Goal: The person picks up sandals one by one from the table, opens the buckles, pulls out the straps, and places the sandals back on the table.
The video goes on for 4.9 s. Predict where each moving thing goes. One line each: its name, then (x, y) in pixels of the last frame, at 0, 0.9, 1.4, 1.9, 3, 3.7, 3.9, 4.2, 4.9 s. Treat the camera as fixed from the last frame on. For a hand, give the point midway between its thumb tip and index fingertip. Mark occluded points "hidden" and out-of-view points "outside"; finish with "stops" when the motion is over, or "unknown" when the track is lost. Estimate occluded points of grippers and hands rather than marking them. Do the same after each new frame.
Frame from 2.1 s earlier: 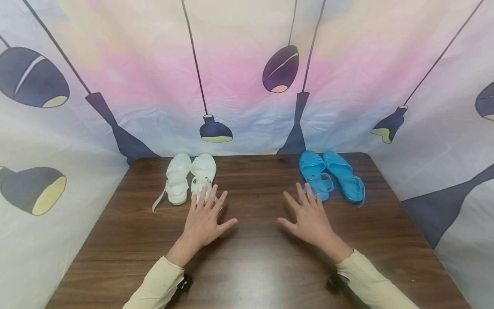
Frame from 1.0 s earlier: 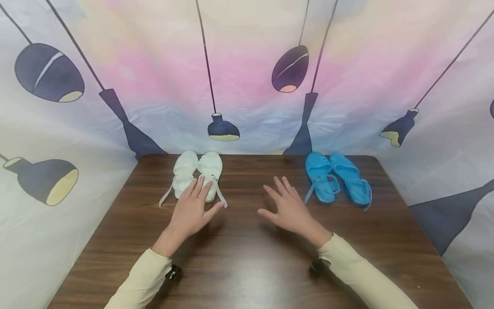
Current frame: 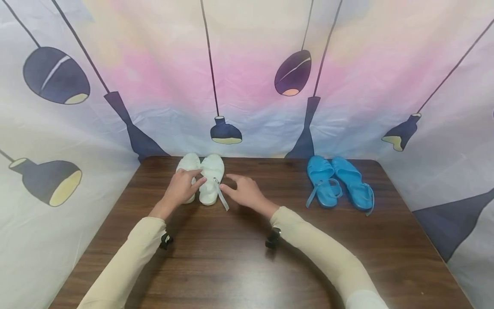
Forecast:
white sandal: (211, 179) (211, 179) (210, 179) (212, 180) (254, 190) (272, 217) (272, 222) stops
left hand: (197, 175) (196, 180) (198, 181) (200, 180) (242, 189) (261, 218) (261, 223) (261, 227) (272, 225)
right hand: (217, 180) (209, 183) (207, 183) (209, 185) (255, 196) (274, 224) (274, 229) (274, 233) (278, 234)

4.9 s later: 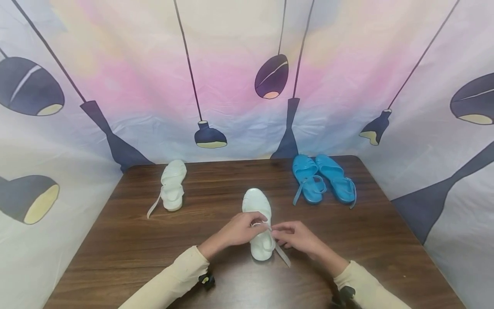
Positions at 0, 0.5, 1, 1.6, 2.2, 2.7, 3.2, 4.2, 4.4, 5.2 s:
left hand: (261, 225) (262, 231) stops

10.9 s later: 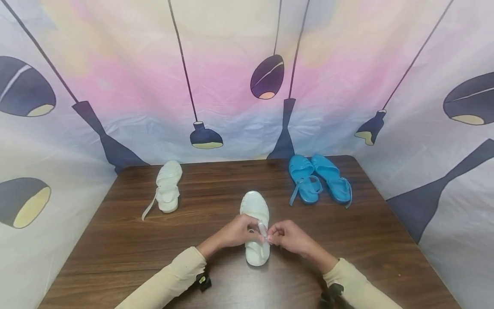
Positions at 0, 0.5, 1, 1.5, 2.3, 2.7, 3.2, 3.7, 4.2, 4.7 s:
right hand: (261, 240) (261, 238) (263, 239) (262, 229) (261, 233) (263, 232) (270, 225) (281, 233) (280, 243) (262, 230)

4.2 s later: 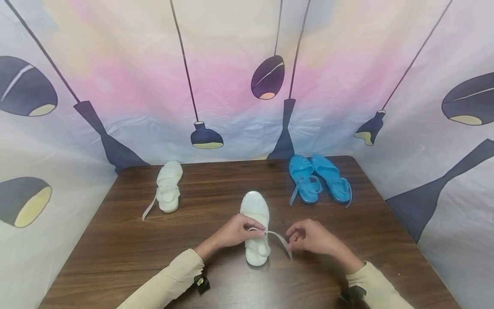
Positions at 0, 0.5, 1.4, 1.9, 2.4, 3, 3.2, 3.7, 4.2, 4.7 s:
right hand: (280, 243) (263, 229) (255, 234) (257, 235) stops

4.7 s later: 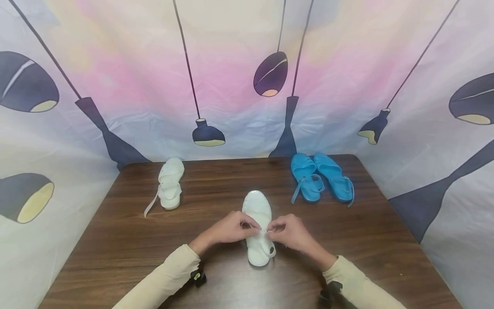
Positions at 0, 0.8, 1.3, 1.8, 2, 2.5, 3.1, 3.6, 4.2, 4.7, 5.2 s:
left hand: (254, 232) (258, 234) (258, 235) (258, 236) (257, 235) (256, 233) (254, 233) (257, 233) (251, 222) (256, 215) (247, 209)
right hand: (261, 235) (260, 235) (260, 236) (259, 237) (260, 236) (262, 233) (263, 234) (263, 234) (265, 233) (270, 227) (271, 222)

